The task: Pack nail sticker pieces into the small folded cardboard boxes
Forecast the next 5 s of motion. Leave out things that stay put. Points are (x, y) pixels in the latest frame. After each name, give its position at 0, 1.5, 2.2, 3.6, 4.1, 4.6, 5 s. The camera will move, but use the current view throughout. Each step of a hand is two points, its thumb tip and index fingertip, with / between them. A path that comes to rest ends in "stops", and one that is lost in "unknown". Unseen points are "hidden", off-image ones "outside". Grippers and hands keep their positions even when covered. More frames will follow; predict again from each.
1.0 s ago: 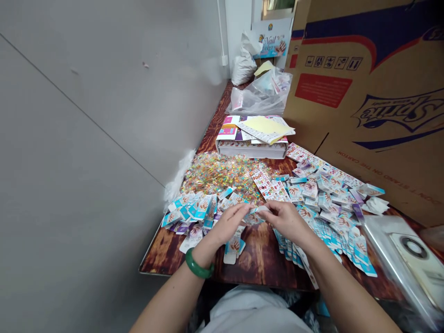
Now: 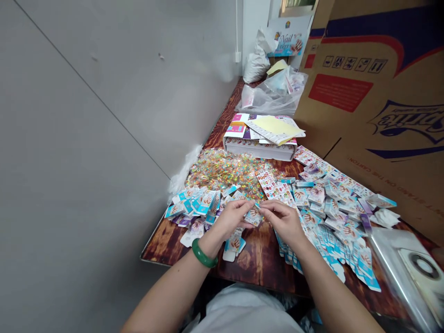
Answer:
long nail sticker sheet: (280, 195) (285, 210) (292, 230) (292, 241) stops
narrow nail sticker strip: hidden hidden hidden (275, 213) (281, 199) (280, 205) (270, 213)
left hand: (256, 202)/(259, 206) (262, 208)/(262, 212) (283, 208)/(276, 213) (270, 213)/(267, 221) (259, 210)/(260, 210) (264, 212)/(265, 217) (268, 211)/(266, 210)
right hand: (261, 209)/(259, 210) (283, 216)/(290, 208) (291, 206)/(290, 210) (294, 193)/(298, 200) (293, 198)/(293, 189) (293, 196)/(293, 200) (270, 216)/(266, 213)

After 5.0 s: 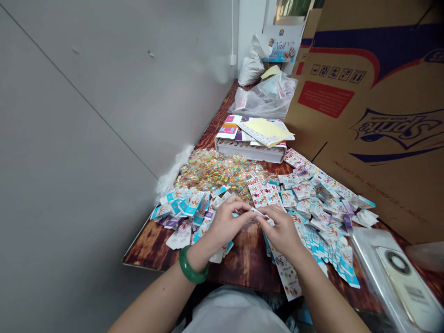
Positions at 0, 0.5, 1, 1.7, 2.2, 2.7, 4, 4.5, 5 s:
small blue and white nail sticker box: hidden hidden hidden (226, 248) (226, 248) (224, 248) (254, 218) stops
narrow nail sticker strip: (257, 214) (257, 216) (266, 220) (270, 216) (262, 216) (267, 212) (263, 212) hidden hidden
tiny clear packet of colorful nail decorations: hidden hidden hidden (241, 190) (258, 216) (268, 213) hidden hidden hidden
left hand: (254, 212)/(253, 211) (253, 217)/(252, 217) (247, 203)/(248, 206) (241, 189)/(242, 190) (255, 223)/(263, 219) (219, 242)/(237, 238) (250, 207)/(254, 211) (249, 208)/(253, 209) (256, 216)/(258, 218)
right hand: (256, 217)/(253, 214) (257, 209)/(256, 216) (266, 216)/(267, 216) (270, 213)/(271, 215) (261, 209)/(258, 211) (268, 212)/(267, 212) (260, 214)/(258, 211) (260, 216)/(262, 212) (259, 217)/(264, 225)

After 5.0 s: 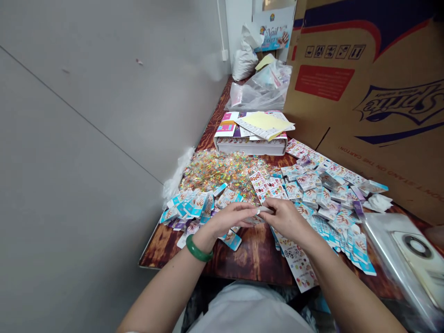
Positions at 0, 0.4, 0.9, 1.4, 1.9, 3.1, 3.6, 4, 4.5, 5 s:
small blue and white nail sticker box: (255, 216) (255, 211) (251, 213) (249, 211) (248, 210) (304, 182) hidden hidden hidden hidden
crumpled white tissue: hidden hidden hidden hidden hidden outside outside outside outside (300, 238)
left hand: (259, 211)/(261, 213) (257, 207)/(256, 206) (255, 203)/(258, 205) (256, 206)/(258, 204) (257, 206)/(259, 204) (254, 205)/(255, 207) (266, 217)/(263, 215) (252, 227)/(250, 225) (268, 235)/(264, 232) (290, 227)/(285, 222)
right hand: (262, 212)/(268, 220) (263, 207)/(260, 204) (261, 205)/(259, 204) (261, 204)/(260, 207) (262, 203)/(260, 207) (306, 179)/(302, 172) (324, 196)/(318, 193) outside outside (295, 236)/(292, 227)

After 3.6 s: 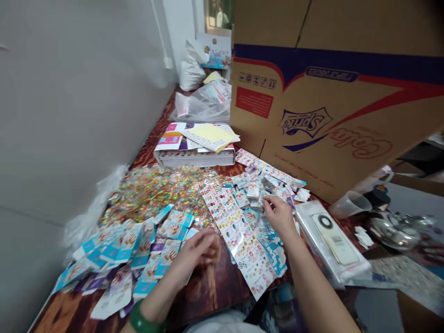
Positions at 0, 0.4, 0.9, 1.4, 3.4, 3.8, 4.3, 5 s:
crumpled white tissue: (363, 237) (360, 234) (357, 231) (238, 253) (238, 281) hidden hidden (358, 236)
left hand: (215, 236)/(215, 233) (201, 252)/(202, 248) (218, 256)/(217, 252) (236, 242)/(233, 237) (208, 300)/(204, 292) (239, 265)/(244, 254) (216, 265)/(215, 257) (218, 260)/(218, 254)
right hand: (265, 200)/(261, 199) (355, 228)/(354, 226) (354, 230)/(356, 229) (241, 250)/(239, 240) unknown

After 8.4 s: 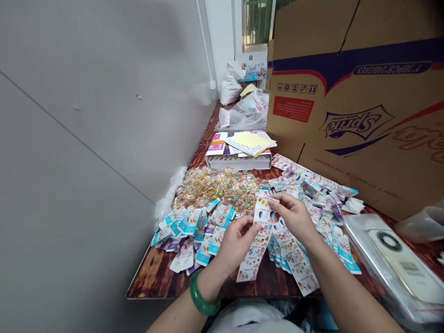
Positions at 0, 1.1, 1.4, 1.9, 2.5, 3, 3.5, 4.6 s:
narrow nail sticker strip: (258, 236) (258, 218) (259, 227) (256, 234) (275, 241) (273, 233) (263, 221) (270, 215)
tiny clear packet of colorful nail decorations: hidden hidden hidden hidden hidden (240, 221) (245, 219) (269, 215)
left hand: (262, 224)/(263, 227) (255, 217)/(255, 218) (254, 227)/(252, 228) (255, 229)/(254, 233) (252, 232)/(256, 230) (240, 219)/(241, 219) (243, 216)/(240, 215) (213, 204)/(214, 202)
right hand: (268, 201)/(267, 200) (256, 221)/(252, 217) (261, 213)/(263, 219) (257, 231)/(257, 235) (272, 240)/(276, 246) (274, 232)/(273, 232) (264, 219)/(263, 220) (268, 213)/(267, 214)

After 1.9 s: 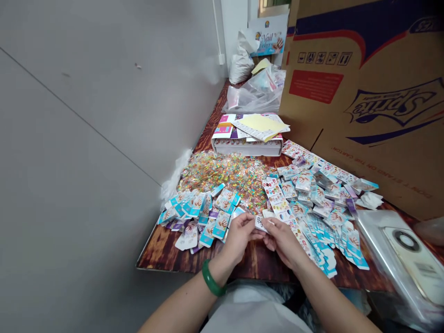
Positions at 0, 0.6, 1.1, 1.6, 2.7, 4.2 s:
small blue and white nail sticker box: hidden hidden hidden hidden (211, 203) (259, 219)
narrow nail sticker strip: (261, 223) (280, 230) (279, 223) (269, 210) (278, 204) hidden
tiny clear packet of colorful nail decorations: hidden hidden (245, 208) (250, 206) (276, 204) hidden
left hand: (261, 218)/(259, 222) (257, 220)/(261, 218) (244, 206)/(246, 205) (249, 203)/(245, 202) (218, 189)/(218, 187) (255, 209)/(258, 211)
right hand: (262, 220)/(262, 223) (277, 229)/(281, 235) (281, 222)/(278, 221) (271, 208)/(268, 209) (275, 203)/(274, 203) (264, 219)/(257, 224)

